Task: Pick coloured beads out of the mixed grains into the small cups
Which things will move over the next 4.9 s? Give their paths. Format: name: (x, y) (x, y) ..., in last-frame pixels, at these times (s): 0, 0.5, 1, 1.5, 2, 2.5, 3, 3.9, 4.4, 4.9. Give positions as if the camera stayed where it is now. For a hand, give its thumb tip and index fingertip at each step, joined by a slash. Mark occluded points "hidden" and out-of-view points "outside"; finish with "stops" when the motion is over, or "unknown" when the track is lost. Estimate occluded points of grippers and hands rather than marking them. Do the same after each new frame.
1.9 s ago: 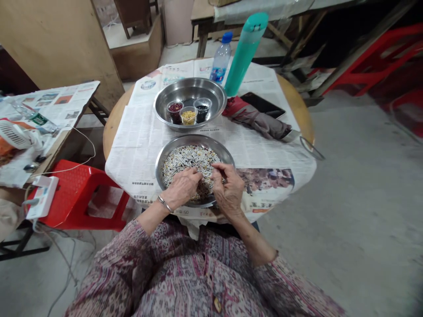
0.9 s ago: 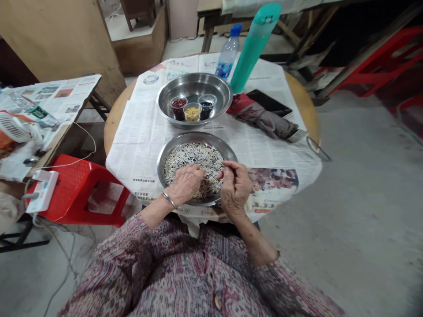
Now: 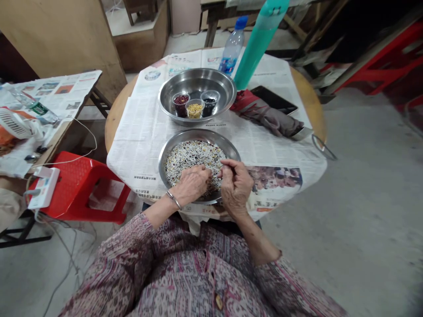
left hand: (205, 179)/(208, 180) (207, 185)/(212, 185) (210, 185)/(214, 186) (210, 186)/(215, 185) (206, 184)/(210, 187) (207, 171)/(214, 170) (206, 171)/(210, 169) (203, 175)/(208, 170) (209, 172)/(212, 170) (208, 170)/(212, 169)
right hand: (226, 167)/(220, 163) (223, 168)/(216, 165) (223, 168)/(215, 165) (221, 169)/(215, 165) (220, 168)/(213, 165) (220, 168)/(213, 164) (219, 168)/(212, 165) stops

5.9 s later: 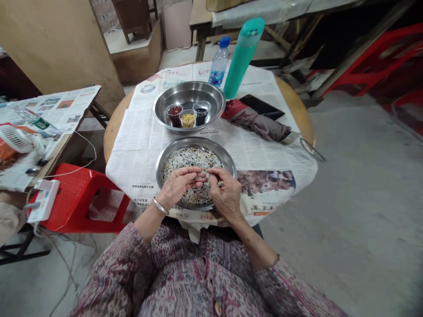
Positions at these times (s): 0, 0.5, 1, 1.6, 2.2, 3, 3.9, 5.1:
right hand: (212, 175)/(205, 173) (213, 175)/(206, 173) (212, 175)/(205, 173) (210, 175)/(205, 173) (206, 178)/(200, 171) (201, 181)/(195, 176) (205, 179)/(200, 176) (205, 177)/(200, 176)

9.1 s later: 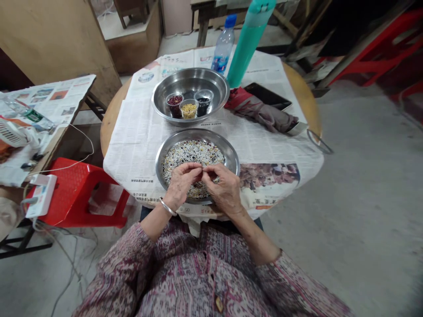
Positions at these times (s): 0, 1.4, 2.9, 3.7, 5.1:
left hand: (203, 170)/(202, 168) (202, 167)/(200, 166) (191, 169)/(196, 168) (184, 173)/(188, 174) (173, 178)/(178, 176)
right hand: (205, 173)/(202, 173) (204, 173)/(200, 174) (210, 171)/(206, 172) (206, 172)/(202, 173) (179, 104)/(182, 104)

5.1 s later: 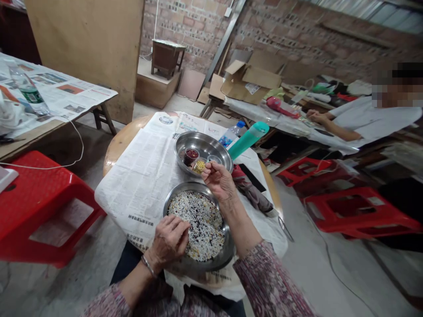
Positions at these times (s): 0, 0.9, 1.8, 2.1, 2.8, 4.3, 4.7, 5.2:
left hand: (187, 229)/(191, 229) (187, 230)/(191, 228) (187, 228)/(193, 226) (186, 226)/(193, 224) (187, 226)/(192, 226) (193, 242)/(203, 234) (217, 221)/(226, 218) (213, 250)/(217, 248)

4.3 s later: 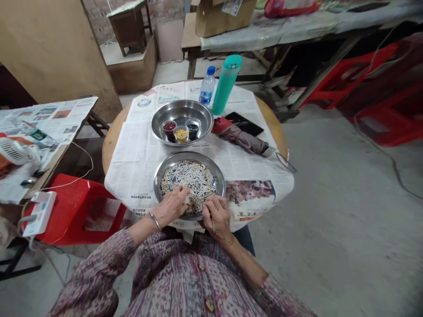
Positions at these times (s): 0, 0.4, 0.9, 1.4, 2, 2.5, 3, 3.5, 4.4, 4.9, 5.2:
left hand: (186, 203)/(191, 195) (196, 181)/(203, 176) (202, 204)/(206, 202) (183, 171)/(187, 172) (209, 190)/(211, 188) (175, 175)/(176, 174) (192, 192)/(193, 192) (185, 184)/(188, 180) (184, 181)/(188, 182) (177, 174)/(181, 174) (181, 175)/(185, 177)
right hand: (204, 207)/(201, 209) (205, 206)/(200, 204) (206, 206)/(204, 194) (205, 206)/(201, 196) (205, 207)/(202, 205) stops

